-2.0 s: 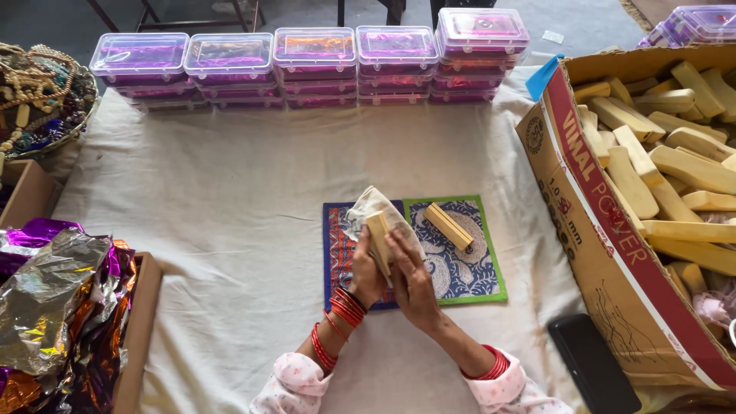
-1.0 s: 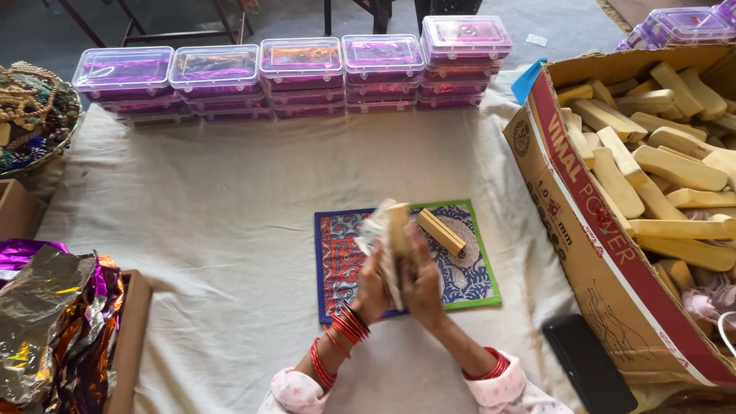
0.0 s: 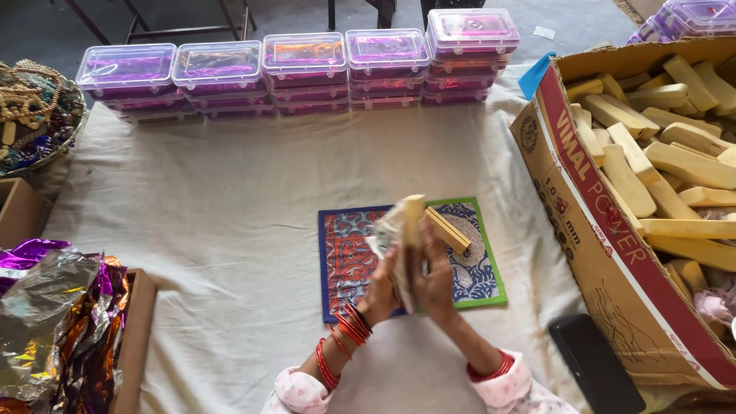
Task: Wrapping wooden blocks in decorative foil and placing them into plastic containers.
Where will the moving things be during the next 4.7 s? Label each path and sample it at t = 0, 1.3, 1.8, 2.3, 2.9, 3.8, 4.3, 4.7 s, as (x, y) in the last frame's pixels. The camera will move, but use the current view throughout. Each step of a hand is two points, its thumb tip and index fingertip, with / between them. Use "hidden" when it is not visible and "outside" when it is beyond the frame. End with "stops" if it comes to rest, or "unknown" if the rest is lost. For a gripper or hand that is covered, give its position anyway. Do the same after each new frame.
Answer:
folded white cloth pad: (393, 241) (396, 245) (391, 241) (382, 225) (387, 239) (375, 214) (372, 217) (405, 246)
pale wooden block: (414, 222) (421, 217) (412, 220) (374, 235) (408, 225) (379, 242) (376, 249) (431, 218)
left hand: (392, 246)/(411, 239) (387, 248)/(412, 238) (383, 240)/(408, 231) (350, 231)/(383, 226) (382, 242)/(406, 230) (359, 230)/(386, 224) (349, 225)/(379, 220) (403, 251)/(421, 233)
right hand: (408, 252)/(416, 222) (419, 243)/(432, 211) (409, 250)/(418, 218) (386, 270)/(381, 250) (413, 251)/(423, 218) (386, 273)/(393, 238) (384, 275)/(394, 238) (427, 240)/(445, 209)

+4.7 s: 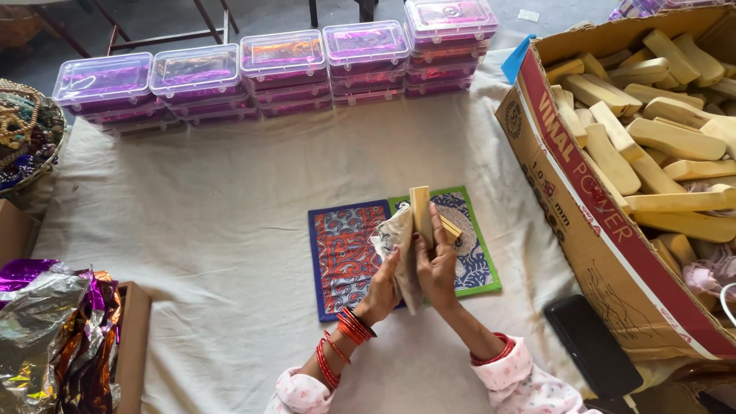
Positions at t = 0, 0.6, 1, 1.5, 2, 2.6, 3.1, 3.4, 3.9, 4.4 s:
folded white cloth pad: (398, 244) (397, 244) (360, 216) (385, 243) (380, 234) (379, 233) (358, 218) (385, 237) (395, 206) (371, 171)
pale wooden block: (421, 214) (421, 214) (372, 245) (426, 208) (401, 221) (396, 222) (376, 237) (403, 215) (408, 158) (384, 160)
left hand: (395, 248)/(413, 230) (391, 249)/(412, 235) (348, 229)/(375, 221) (369, 235)/(393, 225) (381, 248)/(394, 232) (381, 241)/(400, 227) (353, 232)/(378, 221) (379, 239)/(399, 227) (391, 198)/(413, 196) (367, 166)/(393, 161)
right hand: (418, 236)/(434, 204) (417, 239)/(431, 206) (378, 270)/(383, 235) (426, 232)/(442, 202) (404, 249)/(409, 218) (403, 252)/(404, 222) (381, 271)/(382, 239) (407, 244)/(411, 213) (411, 179)/(416, 147) (395, 181)/(391, 148)

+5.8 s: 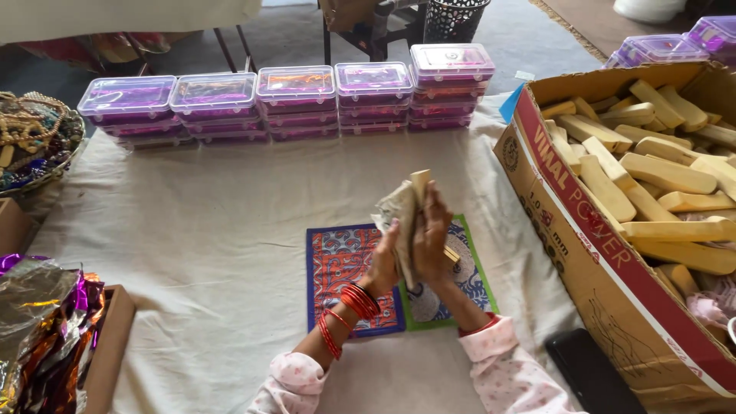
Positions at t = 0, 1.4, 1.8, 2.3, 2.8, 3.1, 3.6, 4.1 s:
folded white cloth pad: (400, 219) (376, 201) (403, 230) (396, 218) (379, 213) (381, 202) (373, 203) (372, 207)
pale wooden block: (421, 193) (383, 230) (425, 206) (426, 209) (397, 221) (398, 222) (384, 231) (378, 235)
left hand: (394, 221)/(415, 213) (363, 215)/(389, 211) (407, 237)/(428, 227) (389, 225)/(409, 216) (373, 219)/(397, 212) (378, 221)/(396, 213) (366, 217)/(389, 210) (359, 214)/(386, 206)
right hand: (420, 212)/(430, 184) (392, 246)/(400, 216) (423, 220)/(441, 192) (419, 224)/(436, 194) (405, 233)/(407, 205) (402, 242)/(413, 210) (392, 249)/(398, 215) (384, 253)/(392, 218)

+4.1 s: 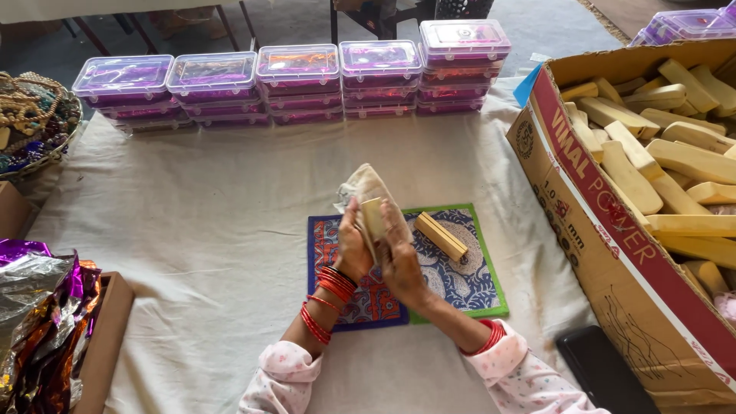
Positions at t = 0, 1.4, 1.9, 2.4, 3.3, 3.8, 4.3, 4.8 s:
folded white cloth pad: (368, 192) (358, 190) (379, 197) (414, 225) (369, 189) (396, 223) (415, 230) (394, 217)
pale wooden block: (374, 221) (371, 219) (399, 203) (437, 189) (383, 216) (430, 189) (436, 191) (409, 195)
left hand: (355, 199)/(383, 191) (350, 200)/(374, 192) (384, 203)/(407, 197) (408, 217)/(433, 211) (360, 200)/(386, 195) (375, 205)/(404, 200) (409, 224)/(433, 213) (394, 214)/(418, 209)
right hand: (380, 240)/(387, 204) (383, 242)/(380, 210) (403, 224)/(414, 190) (435, 204)/(454, 174) (389, 242)/(395, 204) (430, 210)/(444, 179) (436, 208)/(450, 176) (412, 222)/(421, 185)

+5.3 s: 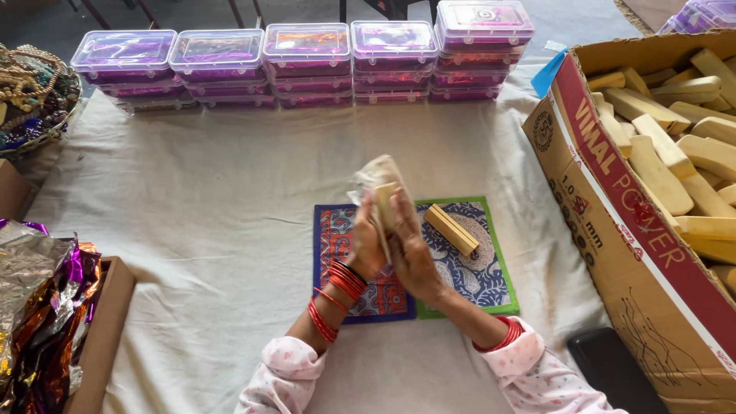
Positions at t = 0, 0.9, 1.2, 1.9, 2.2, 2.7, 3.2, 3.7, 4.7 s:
folded white cloth pad: (377, 182) (401, 205) (387, 199) (411, 224) (397, 220) (404, 206) (385, 187) (369, 189) (392, 201)
pale wooden block: (386, 207) (422, 197) (404, 196) (439, 181) (424, 190) (420, 198) (379, 188) (322, 206) (400, 164)
left hand: (367, 194)/(394, 186) (392, 202)/(416, 192) (378, 200)/(404, 197) (402, 214)/(430, 213) (376, 200)/(411, 195) (403, 212)/(419, 199) (402, 209)/(395, 186) (348, 191)/(380, 192) (386, 205)/(404, 197)
right hand: (392, 234)/(397, 195) (417, 217)/(432, 182) (404, 226)/(416, 186) (438, 201)/(456, 163) (429, 208)/(449, 169) (426, 205)/(440, 171) (402, 215)/(410, 180) (376, 239)/(377, 199) (416, 212)/(429, 177)

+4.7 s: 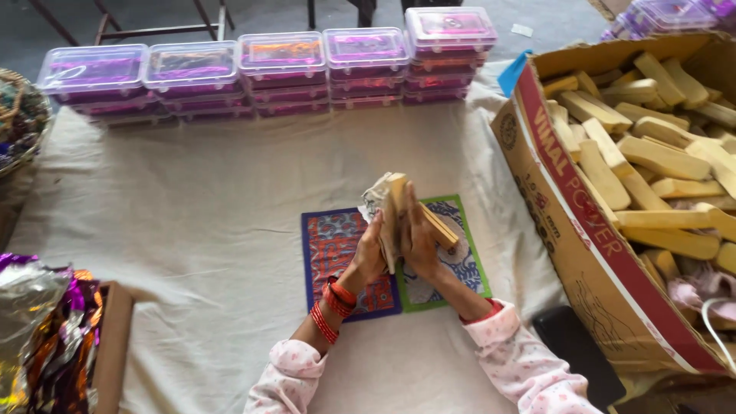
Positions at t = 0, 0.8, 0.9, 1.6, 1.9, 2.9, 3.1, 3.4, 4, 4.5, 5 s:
folded white cloth pad: (381, 207) (359, 211) (364, 212) (407, 216) (383, 202) (387, 195) (383, 196) (411, 229) (409, 226) (414, 226) (385, 199)
pale wooden block: (398, 199) (423, 190) stops
pale wooden block: (439, 228) (435, 208) (439, 205) (442, 195) (422, 221) (412, 233) (391, 244) (442, 200) (438, 205) (445, 219) (401, 221)
left hand: (376, 212)/(391, 201) (328, 201)/(351, 189) (337, 201)/(359, 189) (397, 217)/(417, 204) (387, 211)/(404, 199) (369, 205)/(398, 190) (348, 196)/(382, 183) (395, 217)/(427, 208) (393, 214)/(428, 208) (400, 217)/(432, 211) (371, 209)/(401, 194)
right hand: (404, 217)/(414, 186) (425, 218)/(425, 189) (429, 203)/(435, 176) (429, 199)/(449, 169) (401, 228)/(412, 191) (406, 231)/(420, 196) (384, 259)/(384, 222) (434, 203)/(451, 169) (433, 208)/(451, 177) (437, 210)/(451, 175) (405, 234)/(400, 204)

